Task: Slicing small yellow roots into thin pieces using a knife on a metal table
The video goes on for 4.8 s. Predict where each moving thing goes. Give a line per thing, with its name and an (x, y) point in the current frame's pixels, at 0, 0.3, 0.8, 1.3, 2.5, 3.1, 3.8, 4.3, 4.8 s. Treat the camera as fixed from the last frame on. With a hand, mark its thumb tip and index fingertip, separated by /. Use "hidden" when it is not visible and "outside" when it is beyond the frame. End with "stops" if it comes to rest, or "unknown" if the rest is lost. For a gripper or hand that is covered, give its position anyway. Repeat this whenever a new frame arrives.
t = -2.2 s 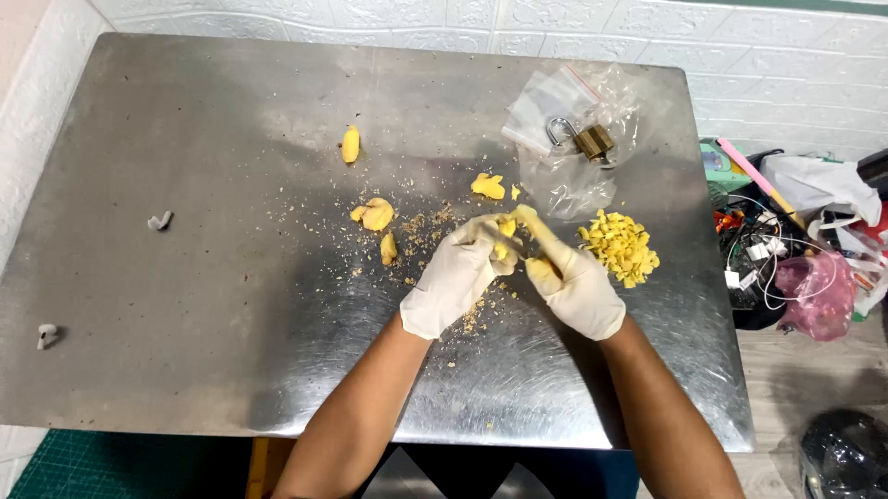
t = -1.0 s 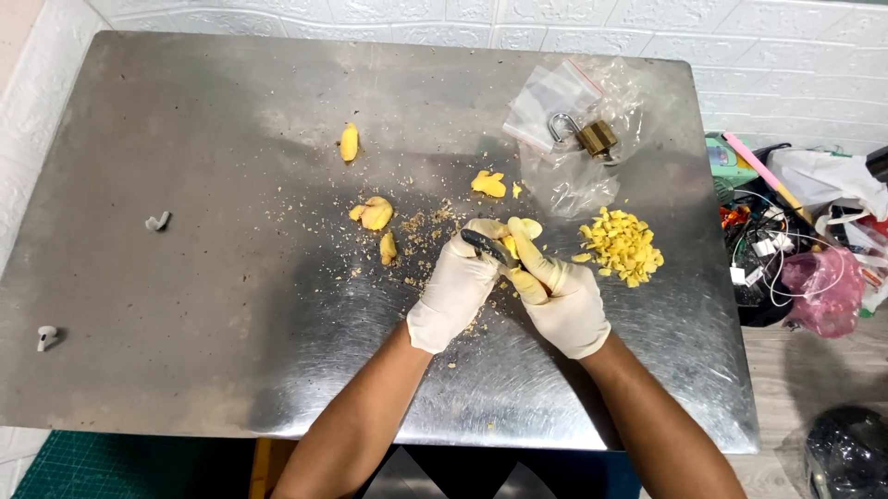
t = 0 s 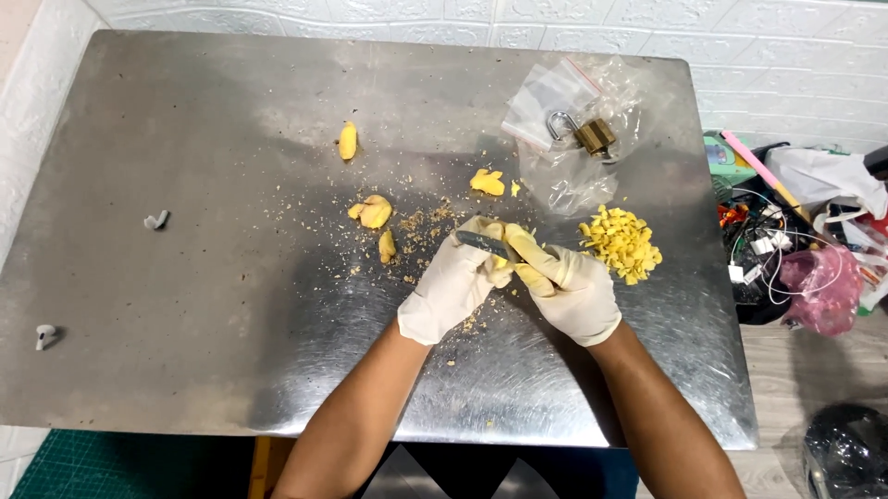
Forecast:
small knife with orange handle: (505, 252) (511, 245) (509, 241) (510, 247) (648, 231) (527, 240) (507, 243) (506, 238) (511, 253)
peeled yellow ginger piece: (502, 255) (495, 252) (501, 247) (503, 247) (505, 233) (506, 236) (508, 230) (504, 227) (511, 236)
left hand: (496, 230)/(502, 235) (501, 229)/(506, 231) (496, 224)/(514, 220) (510, 232)/(510, 241) (494, 228)/(496, 225) (514, 233)/(512, 211) (509, 257)/(502, 240) (505, 252)/(495, 243) (512, 236)/(519, 227)
right hand: (511, 263)/(506, 239) (519, 262)/(515, 241) (513, 257)/(510, 218) (512, 262)/(511, 236) (634, 239)/(652, 255) (543, 255)/(550, 191) (518, 256)/(516, 215) (517, 255)/(517, 218) (519, 267)/(520, 207)

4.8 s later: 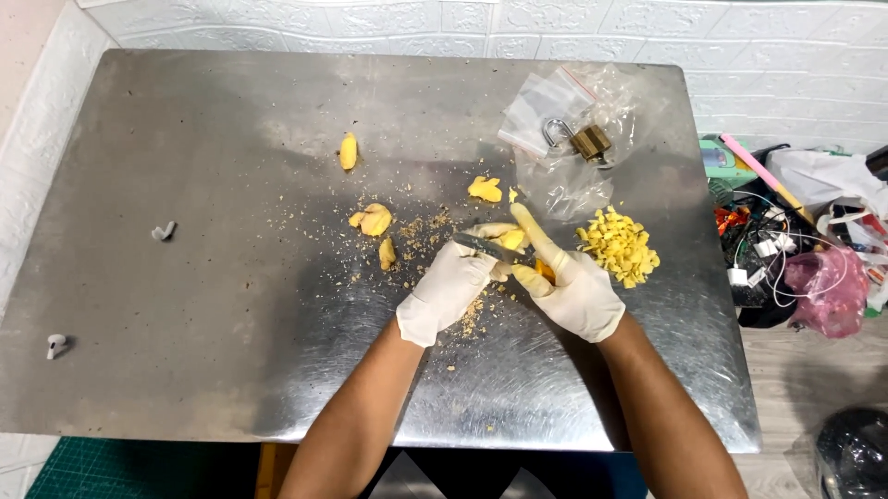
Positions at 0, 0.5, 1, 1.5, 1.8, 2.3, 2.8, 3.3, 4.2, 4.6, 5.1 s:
small knife with orange handle: (511, 256) (508, 253) (510, 240) (520, 245) (561, 218) (625, 205) (530, 249) (514, 257) (502, 242) (508, 248) (525, 258)
left hand: (512, 240)/(519, 231) (511, 242)/(516, 236) (512, 246)/(512, 252) (510, 244)/(517, 232) (503, 238)/(517, 226) (495, 228)/(508, 217) (509, 245)/(515, 243) (507, 245)/(515, 241) (493, 254)/(494, 254) (497, 250)/(499, 237) (501, 258)/(514, 245)
right hand: (519, 270)/(519, 212) (523, 270)/(525, 223) (521, 261)/(525, 227) (513, 249)/(515, 219) (564, 231)/(541, 203) (634, 232)/(637, 171) (540, 259)/(544, 197) (528, 271)/(524, 220) (513, 259)/(515, 221) (512, 256)/(519, 209) (526, 269)/(527, 212)

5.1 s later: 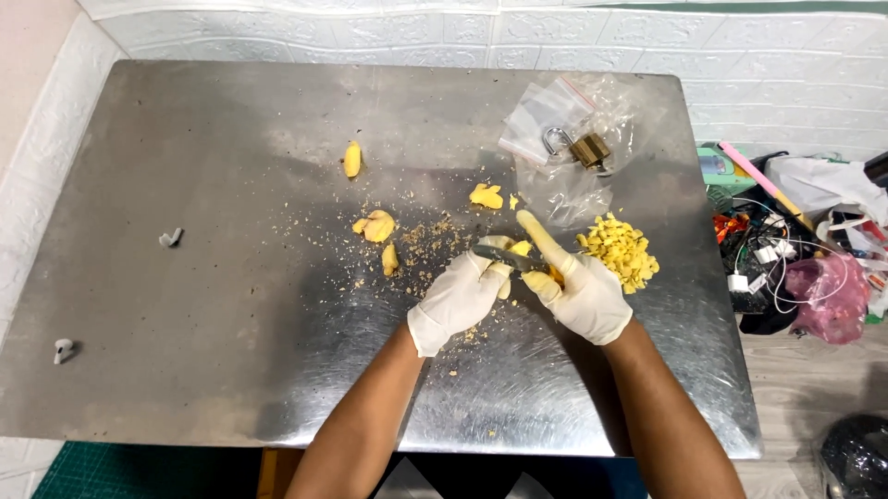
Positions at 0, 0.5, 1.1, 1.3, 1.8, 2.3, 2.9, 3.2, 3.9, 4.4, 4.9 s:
small knife with orange handle: (524, 263) (519, 273) (515, 269) (511, 262) (510, 257) (525, 251) (659, 205) (648, 241) (594, 243) (497, 291) (493, 295)
peeled yellow ginger piece: (519, 251) (519, 258) (515, 256) (511, 251) (512, 250) (511, 254) (508, 249) (499, 240) (495, 243) (483, 269) (491, 281)
left hand: (501, 264)/(514, 251) (500, 266)/(511, 261) (497, 267)/(506, 255) (506, 266)/(507, 256) (498, 269)/(502, 252) (501, 264)/(507, 250) (490, 264)/(491, 268) (484, 253)/(484, 266) (489, 241)/(502, 223) (450, 229)/(497, 280) (478, 254)/(511, 277)
right hand: (526, 275)/(527, 219) (529, 280)/(519, 235) (521, 280)/(520, 240) (523, 276)/(525, 240) (517, 270)/(525, 237) (525, 258)/(527, 229) (662, 236)/(672, 168) (635, 245)/(627, 210) (571, 249)/(584, 192) (505, 300)/(503, 245) (503, 302)/(493, 261)

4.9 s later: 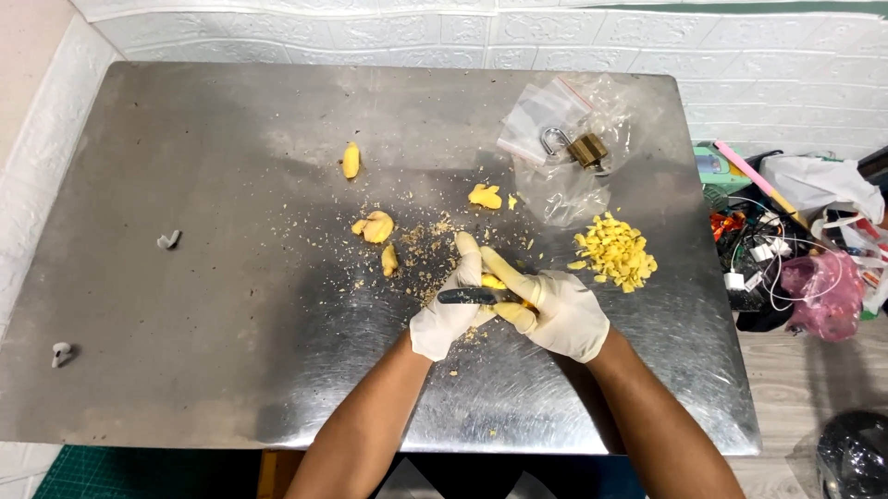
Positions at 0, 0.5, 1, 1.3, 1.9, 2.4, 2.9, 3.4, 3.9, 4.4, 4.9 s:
small knife with orange handle: (493, 295) (486, 293) (478, 295) (479, 288) (496, 261) (510, 258) (593, 221) (597, 219) (596, 233) (511, 271) (509, 269)
peeled yellow ginger piece: (490, 281) (486, 282) (488, 280) (490, 279) (494, 275) (486, 269) (476, 242) (484, 235) (500, 235) (516, 255) (510, 256)
left hand: (477, 255)/(510, 277) (453, 254)/(499, 285) (464, 268)/(486, 283) (476, 269)/(502, 280) (496, 249)/(518, 260) (485, 238)/(479, 275) (470, 216)/(482, 247) (475, 222)/(489, 230) (498, 238)/(505, 230) (523, 255)/(514, 250) (513, 264)/(499, 265)
right hand: (502, 303)/(492, 261) (485, 304)/(481, 270) (474, 302)/(475, 268) (484, 299)/(484, 266) (501, 281)/(507, 256) (511, 276)/(515, 250) (596, 245)/(599, 206) (604, 250)/(596, 220) (582, 239)/(590, 186) (514, 278)/(513, 225) (523, 281)/(525, 240)

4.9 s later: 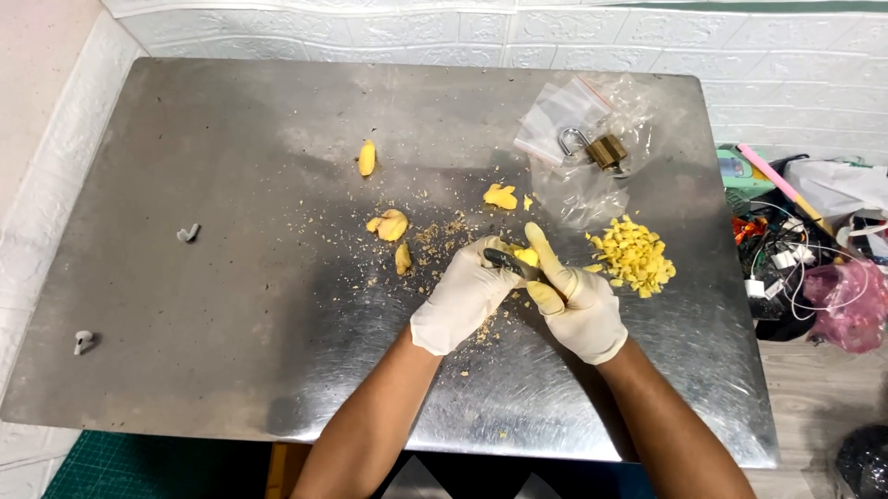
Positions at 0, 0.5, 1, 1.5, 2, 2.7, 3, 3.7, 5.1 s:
small knife with orange handle: (524, 270) (521, 269) (524, 263) (537, 258) (618, 237) (649, 234) (661, 244) (601, 222) (514, 264)
peeled yellow ginger piece: (526, 258) (523, 258) (525, 257) (520, 252) (506, 232) (502, 229) (506, 232) (512, 243) (521, 258)
left hand: (530, 266)/(515, 266) (535, 263)/(522, 258) (543, 261)/(528, 264) (532, 259)/(517, 256) (508, 234)/(507, 229) (500, 232)/(507, 219) (502, 236)/(509, 224) (508, 244)/(522, 227) (505, 249)/(511, 245)
right hand: (538, 283)/(542, 241) (532, 283)/(537, 248) (533, 278)/(539, 248) (540, 274)/(548, 245) (608, 250)/(608, 218) (641, 259)/(649, 238) (655, 258)/(661, 247) (615, 223)/(633, 180) (524, 275)/(529, 239)

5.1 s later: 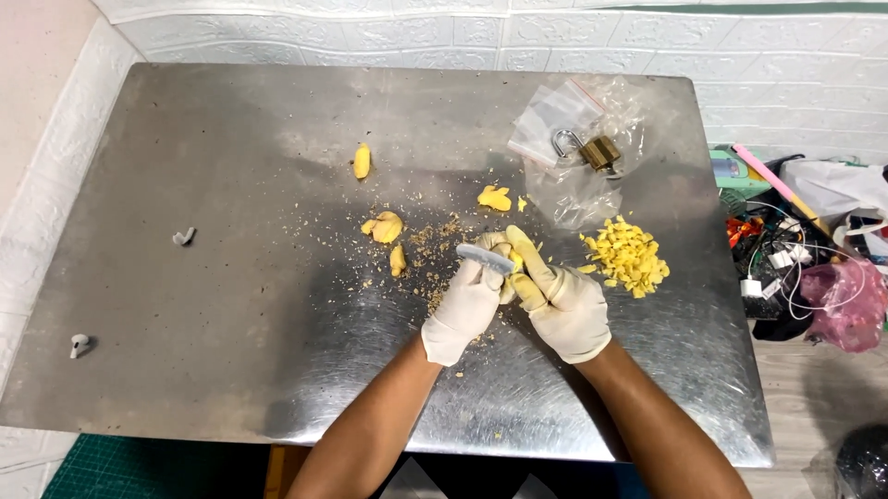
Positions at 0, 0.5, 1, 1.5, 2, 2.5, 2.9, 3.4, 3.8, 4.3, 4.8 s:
small knife with orange handle: (505, 266) (546, 237) (625, 197) (615, 231) (517, 265) (515, 286) (508, 279) (516, 263) stops
peeled yellow ginger piece: (513, 261) (507, 260) (487, 243) (490, 244) (509, 257) (512, 264) (509, 261) (512, 273) (511, 274) (510, 271) (512, 280)
left hand: (497, 251)/(503, 247) (495, 241)/(520, 244) (473, 224)/(493, 229) (478, 225)/(493, 228) (501, 238)/(507, 242) (505, 244)/(503, 261) (504, 241)/(499, 255) (509, 259)/(508, 258) (503, 259)/(506, 259) (510, 245)/(511, 246) (512, 262)/(520, 269)
right hand: (515, 277)/(520, 241) (563, 253)/(559, 221) (631, 241)/(637, 182) (609, 254)/(647, 203) (532, 277)/(539, 212) (521, 298)/(518, 239) (519, 289)/(517, 243) (517, 274)/(516, 241) (525, 275)/(527, 246) (528, 271)/(530, 235) (523, 278)/(523, 249)

